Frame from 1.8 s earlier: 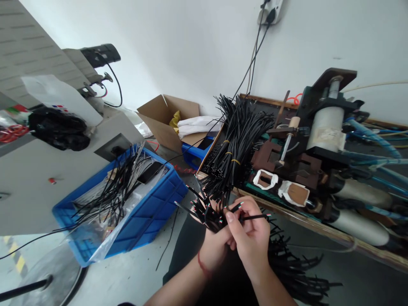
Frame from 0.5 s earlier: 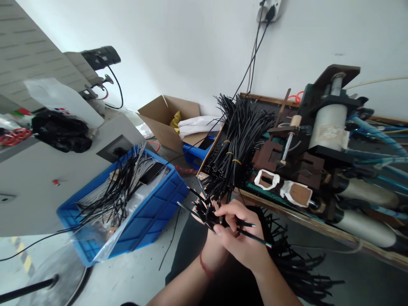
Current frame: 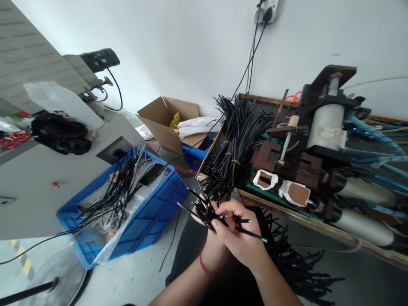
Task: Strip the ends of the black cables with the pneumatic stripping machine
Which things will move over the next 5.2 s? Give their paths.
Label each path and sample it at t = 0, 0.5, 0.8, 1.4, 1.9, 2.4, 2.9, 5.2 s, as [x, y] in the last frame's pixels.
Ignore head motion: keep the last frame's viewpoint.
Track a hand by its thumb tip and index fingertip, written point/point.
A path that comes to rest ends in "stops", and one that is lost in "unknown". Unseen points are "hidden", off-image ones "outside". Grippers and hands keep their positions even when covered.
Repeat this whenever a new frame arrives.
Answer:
bundle of black cables: [210, 216] [217, 224] [216, 223] [215, 223] [214, 222] [214, 221] [215, 220] [200, 214]
right hand: [215, 221]/[216, 217] [234, 205]/[228, 216] [241, 204]/[233, 212] [232, 207]/[236, 223] [235, 207]/[234, 221] [238, 211]/[240, 221] [239, 216]/[240, 229] [314, 235]/[309, 231]

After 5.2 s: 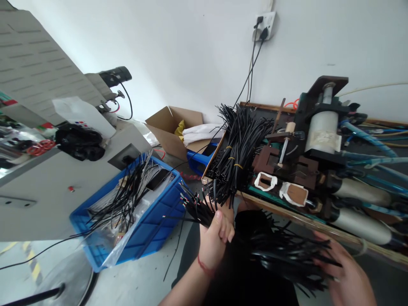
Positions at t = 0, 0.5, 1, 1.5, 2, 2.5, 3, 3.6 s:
bundle of black cables: [205, 214] [206, 217] [207, 216] [208, 214] [197, 195] [195, 186] [195, 189] [187, 193]
single black cable: hidden hidden [219, 209] [239, 222] [261, 220] [270, 199] [265, 199] [266, 200]

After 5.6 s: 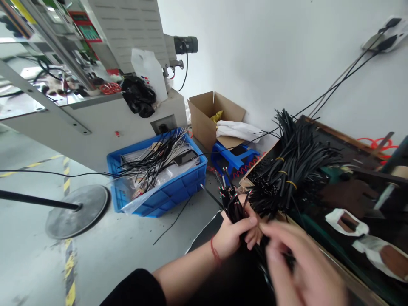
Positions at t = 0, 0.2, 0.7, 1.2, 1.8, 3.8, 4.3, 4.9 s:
bundle of black cables: [235, 210] [229, 208] [236, 210] [236, 208] [235, 210] hidden hidden [290, 203]
single black cable: hidden hidden hidden hidden hidden [263, 210] [339, 233] [353, 239]
left hand: [258, 217]/[253, 220] [255, 216]/[248, 222] [261, 217]/[263, 216] [258, 218]/[260, 223] [258, 217]/[255, 219] unknown
right hand: [251, 233]/[249, 214] [239, 208]/[236, 193] [254, 204]/[251, 201] [268, 205]/[264, 204] [286, 251]/[275, 242] [264, 223]/[262, 197] [337, 240]/[327, 235] [357, 235]/[340, 244]

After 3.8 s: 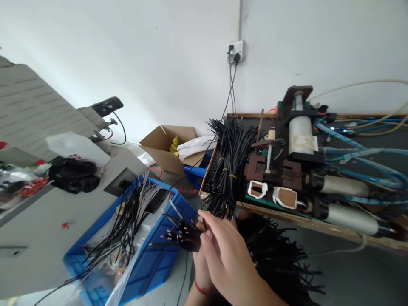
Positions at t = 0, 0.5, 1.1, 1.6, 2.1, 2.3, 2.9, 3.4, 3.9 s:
bundle of black cables: hidden hidden [204, 214] [205, 202] [206, 200] [207, 199] [207, 200] [207, 201] [200, 218]
single black cable: [205, 224] [239, 215] [265, 205] [269, 203] [264, 202] [265, 201] [265, 201] [263, 201] [265, 214]
right hand: [208, 236]/[200, 214] [238, 222]/[229, 223] [266, 201]/[259, 215] [269, 210]/[267, 224] [269, 204]/[269, 225] [271, 202]/[269, 224] [272, 202]/[270, 225] [270, 203]/[268, 225] [269, 216]/[266, 238]

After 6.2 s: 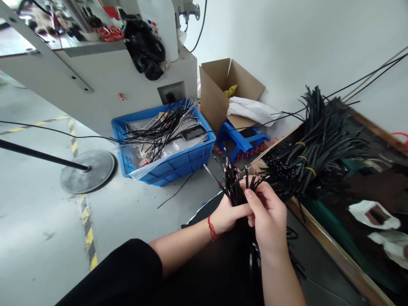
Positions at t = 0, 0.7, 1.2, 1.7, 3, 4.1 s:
bundle of black cables: [237, 194] [240, 190] [244, 187] stops
left hand: [260, 207]/[257, 200] [259, 197]/[259, 202] unknown
right hand: [247, 187]/[245, 186] [259, 189]/[256, 194] [268, 184]/[254, 186] [258, 199]/[262, 190] [243, 192]/[249, 182] [243, 191]/[246, 189]

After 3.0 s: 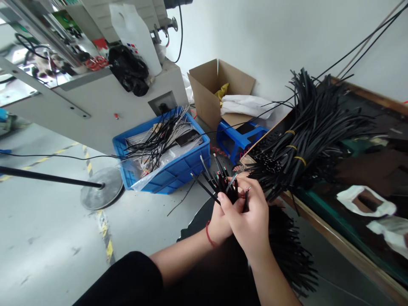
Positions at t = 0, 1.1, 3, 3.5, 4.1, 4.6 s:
right hand: [224, 193]/[229, 182] [223, 192]/[227, 190] [224, 193]/[226, 191] [224, 193]/[226, 191] [230, 192]/[228, 191] [242, 190]/[234, 195]

